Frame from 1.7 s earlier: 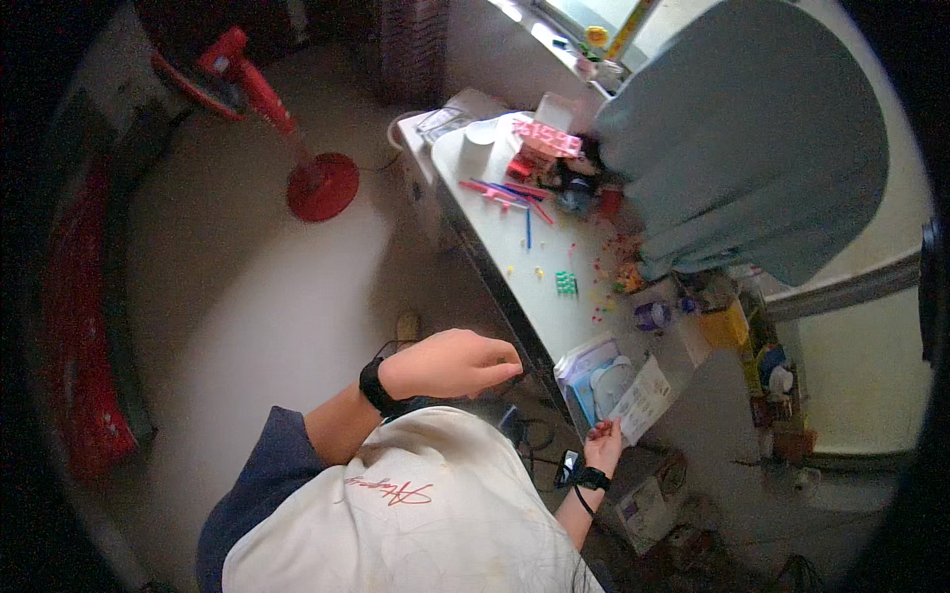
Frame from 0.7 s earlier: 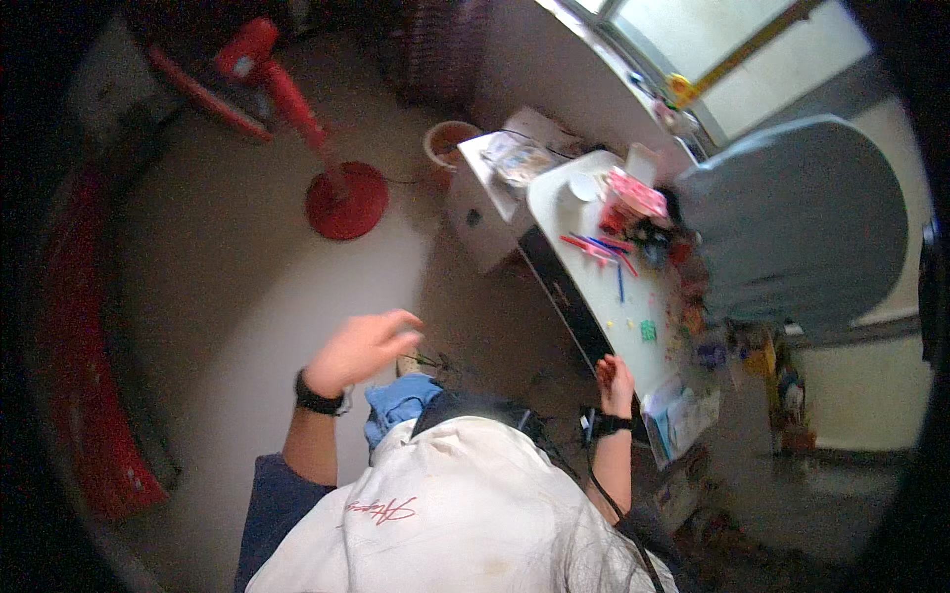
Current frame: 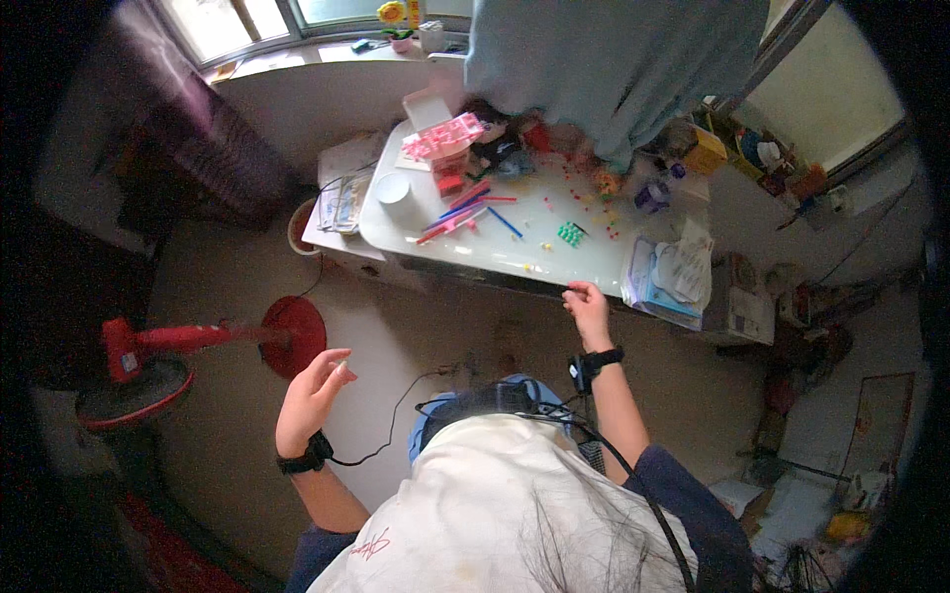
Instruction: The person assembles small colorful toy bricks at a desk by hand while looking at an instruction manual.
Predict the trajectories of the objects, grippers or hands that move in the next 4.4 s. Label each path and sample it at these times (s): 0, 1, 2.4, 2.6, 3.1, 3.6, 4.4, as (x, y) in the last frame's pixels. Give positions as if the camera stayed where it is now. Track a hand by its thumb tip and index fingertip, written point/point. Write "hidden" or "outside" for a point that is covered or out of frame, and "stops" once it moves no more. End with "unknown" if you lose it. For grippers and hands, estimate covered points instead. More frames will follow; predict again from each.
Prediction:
small yellow and white brick assembly: (343, 365) hidden (428, 309) (485, 316) (513, 324) (454, 315) (483, 303)
tiny pale yellow brick: hidden hidden (554, 247) (505, 308) (518, 318) hidden hidden
left hand: (346, 372)/(352, 361) (384, 394)/(388, 382) (423, 329)/(432, 304) (471, 323)/(477, 289) (515, 344)/(511, 316) (452, 328)/(451, 309) (475, 319)/(480, 296)
right hand: (568, 294)/(571, 286) (485, 292)/(490, 290) (564, 252)/(567, 244) (513, 314)/(518, 298) (520, 326)/(515, 308) (514, 401)/(507, 394) (508, 398)/(496, 394)

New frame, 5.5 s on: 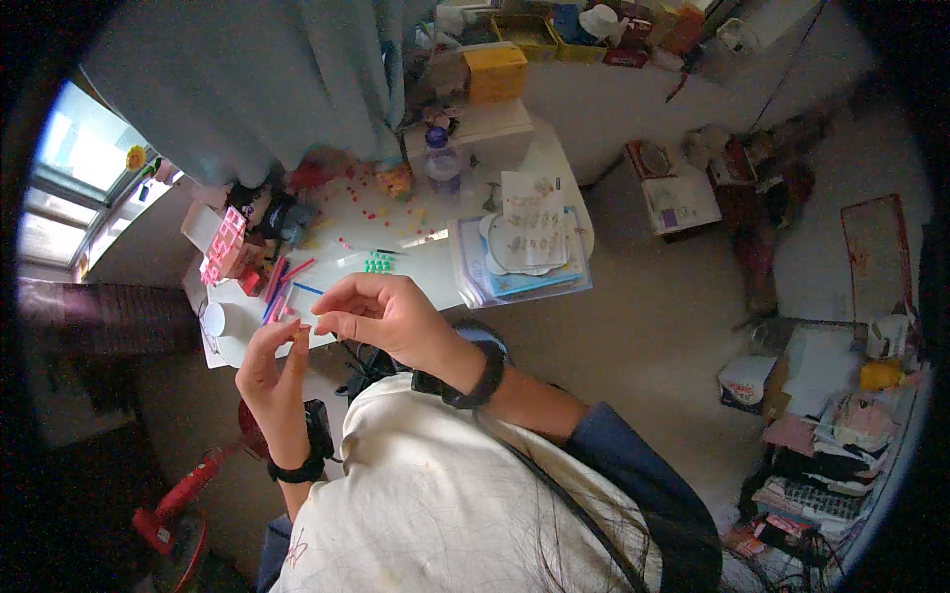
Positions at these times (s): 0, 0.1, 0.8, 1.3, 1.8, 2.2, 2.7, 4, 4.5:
white instruction sheet: (534, 218) (534, 218) (534, 218) (534, 218) (534, 218) (554, 202) (574, 177) (575, 187) (569, 200)
small yellow and white brick assembly: (304, 325) (306, 318) (330, 315) (327, 332) (360, 335) (363, 332) (370, 329) (370, 320) (377, 374)
left hand: (307, 340)/(301, 327) (306, 334)/(300, 318) (326, 328)/(325, 313) (328, 349)/(321, 332) (358, 350)/(352, 333) (364, 347)/(362, 327) (367, 345)/(366, 324) (371, 332)/(368, 311) (378, 377)/(364, 366)
right hand: (334, 324)/(319, 307) (341, 310)/(327, 296) (384, 279)/(368, 266) (479, 232)/(464, 226) (535, 242)/(529, 239) (564, 217)/(564, 212) (587, 217)/(588, 210) (580, 211)/(579, 206) (560, 203)/(557, 200)

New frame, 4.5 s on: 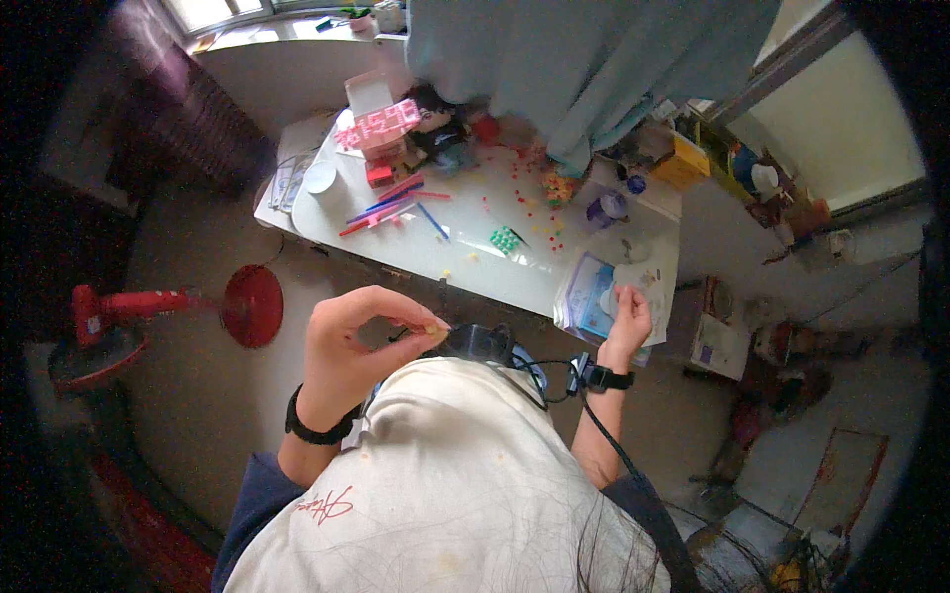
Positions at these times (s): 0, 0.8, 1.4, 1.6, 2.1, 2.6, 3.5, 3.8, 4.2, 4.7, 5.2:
small yellow and white brick assembly: (435, 331) (425, 410) (448, 416) (444, 420) (432, 425) (430, 430) (437, 423) (438, 417) (438, 410) (426, 392) (417, 391)
left hand: (431, 334)/(429, 317) (416, 419)/(400, 406) (438, 428)/(425, 415) (436, 433)/(426, 420) (426, 442)/(414, 428) (418, 445)/(417, 428) (419, 436)/(421, 421) (425, 434)/(424, 416) (425, 426)/(427, 410) (412, 404)/(412, 380) (430, 395)/(418, 371)
right hand: (629, 294)/(627, 289) (434, 399)/(432, 391) (449, 422)/(445, 400) (446, 426)/(442, 402) (437, 434)/(429, 411) (438, 437)/(430, 414) (444, 433)/(438, 414) (450, 424)/(441, 404) (455, 412)/(446, 400) (459, 399)/(443, 382) (449, 393)/(434, 372)

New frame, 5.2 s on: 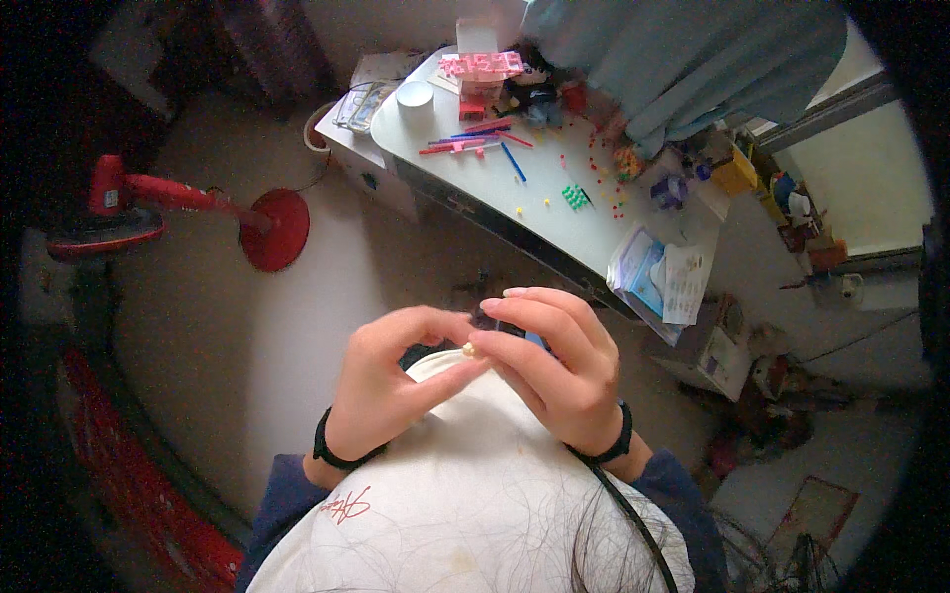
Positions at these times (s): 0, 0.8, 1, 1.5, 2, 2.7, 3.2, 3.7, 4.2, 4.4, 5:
small yellow and white brick assembly: (469, 350) (441, 311) (439, 299) (497, 270) (530, 294) (546, 259) (522, 249) (564, 256) (584, 255) (568, 256) (552, 243)
left hand: (480, 357)/(468, 328) (445, 315)/(452, 302) (445, 300)/(451, 297) (495, 269)/(506, 253) (526, 299)/(540, 275) (540, 263)/(537, 246) (523, 256)/(516, 244) (558, 263)/(560, 247) (577, 262)/(588, 246) (560, 265)/(567, 251) (543, 249)/(548, 233)
right hand: (504, 357)/(497, 328) (512, 334)/(508, 314) (574, 307)/(569, 290) (606, 238)/(606, 235) (584, 238)/(585, 232) (574, 190)/(575, 192) (564, 183)/(571, 180) (569, 240)/(564, 236) (590, 254)/(592, 252) (586, 244)/(590, 241) (604, 250)/(603, 250)

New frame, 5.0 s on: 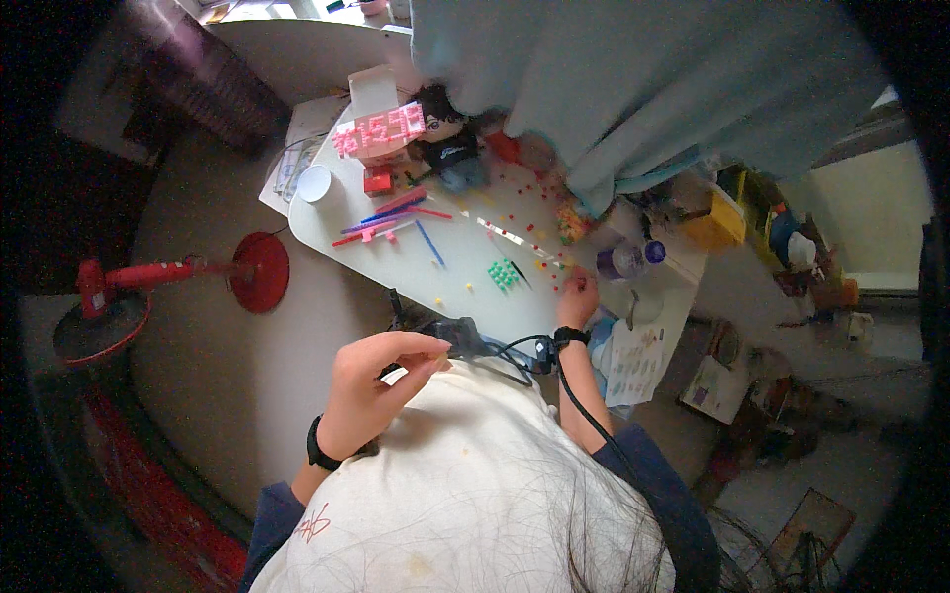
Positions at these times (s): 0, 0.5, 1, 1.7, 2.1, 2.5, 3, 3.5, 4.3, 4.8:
small yellow and white brick assembly: (444, 356) (449, 368) (448, 374) (398, 358) (397, 358) (389, 346) (380, 332) (403, 332) (433, 375) (441, 388)
tiny yellow brick: (439, 304) (439, 304) (439, 304) (439, 304) (439, 304) (428, 297) (469, 281) (276, 356) (313, 434) (341, 432)
left hand: (435, 362)/(440, 346) (443, 374)/(450, 355) (441, 381)/(450, 367) (394, 370)/(394, 353) (392, 367)/(390, 350) (383, 358)/(386, 340) (371, 336)/(369, 325) (400, 337)/(398, 322) (431, 387)/(416, 370) (441, 408)/(419, 392)
right hand: (573, 273)/(574, 273) (558, 278)/(557, 274) (556, 295)/(552, 291) (439, 281)/(440, 265) (446, 273)/(448, 266) (446, 283)/(448, 284) (493, 276)/(494, 275) (470, 281)/(464, 262) (452, 372)/(443, 354) (450, 392)/(440, 370)

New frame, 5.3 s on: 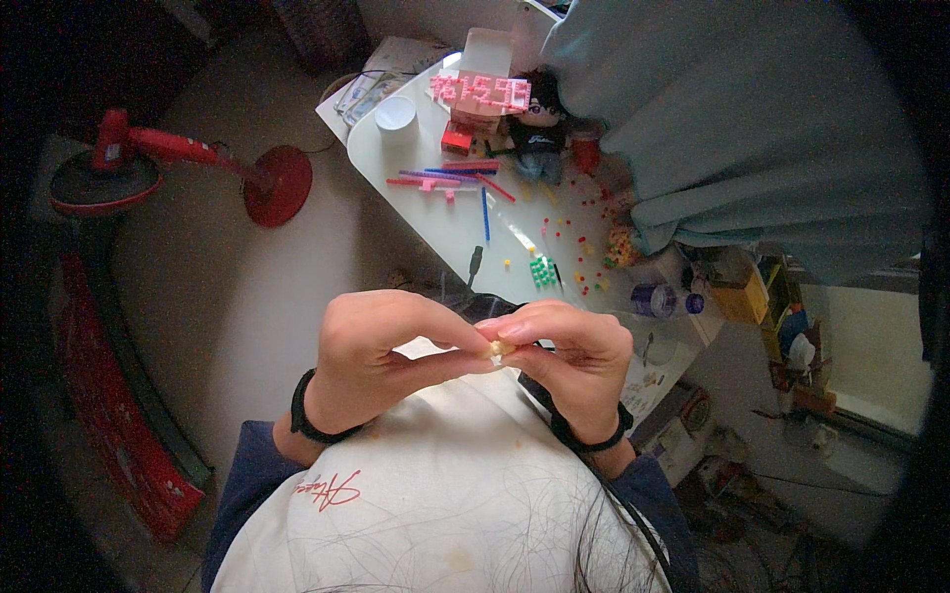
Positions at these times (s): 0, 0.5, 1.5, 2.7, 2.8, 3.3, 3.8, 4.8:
small yellow and white brick assembly: (497, 353) (499, 349) (488, 346) (501, 359) (500, 358) (500, 353) (495, 351) (506, 394)
tiny yellow brick: (506, 347) (505, 341) (488, 335) (522, 355) (518, 353) (524, 343) (522, 342) hidden
left hand: (486, 373)/(474, 349) (485, 370)/(478, 348) (476, 365)/(471, 346) (485, 374)/(484, 352) (485, 374)/(484, 352) (486, 370)/(486, 350) (482, 372)/(476, 350) (471, 403)/(483, 390)
right hand: (500, 359)/(503, 331) (504, 356)/(504, 330) (498, 349)/(496, 330) (511, 360)/(514, 336) (511, 360)/(513, 334) (513, 354)/(513, 337) (507, 352)/(508, 331) (508, 406)/(506, 382)

